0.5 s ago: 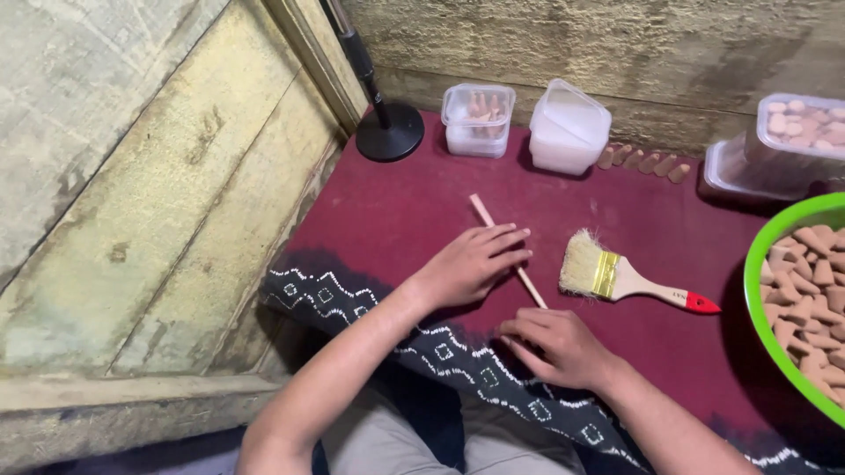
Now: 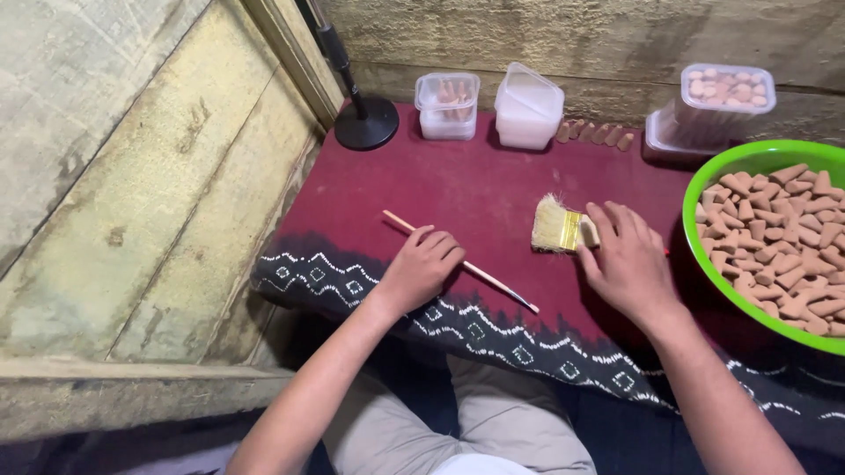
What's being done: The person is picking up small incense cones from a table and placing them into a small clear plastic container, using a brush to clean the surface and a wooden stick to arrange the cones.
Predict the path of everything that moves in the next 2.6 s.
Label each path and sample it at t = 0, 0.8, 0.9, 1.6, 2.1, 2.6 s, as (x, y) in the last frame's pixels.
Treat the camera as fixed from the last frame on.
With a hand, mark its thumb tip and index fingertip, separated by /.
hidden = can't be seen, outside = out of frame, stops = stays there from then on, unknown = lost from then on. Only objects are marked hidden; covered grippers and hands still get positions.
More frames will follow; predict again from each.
thin wooden stick brush: (461, 261) (469, 222) (500, 211) (669, 226) (688, 239) (717, 240)
wide paintbrush with red-tipped handle: (590, 232) (623, 295) (644, 311) (675, 334) (673, 331) (665, 342)
left hand: (447, 261)/(457, 257) (469, 275)/(470, 252) (499, 267)/(504, 250) (714, 220)/(725, 224) (680, 240)/(692, 220) (399, 235)/(388, 215)
right hand: (581, 250)/(590, 205) (654, 329)/(639, 289) (683, 346)/(661, 305) (699, 354)/(689, 334) (711, 355)/(693, 332) (705, 378)/(689, 346)

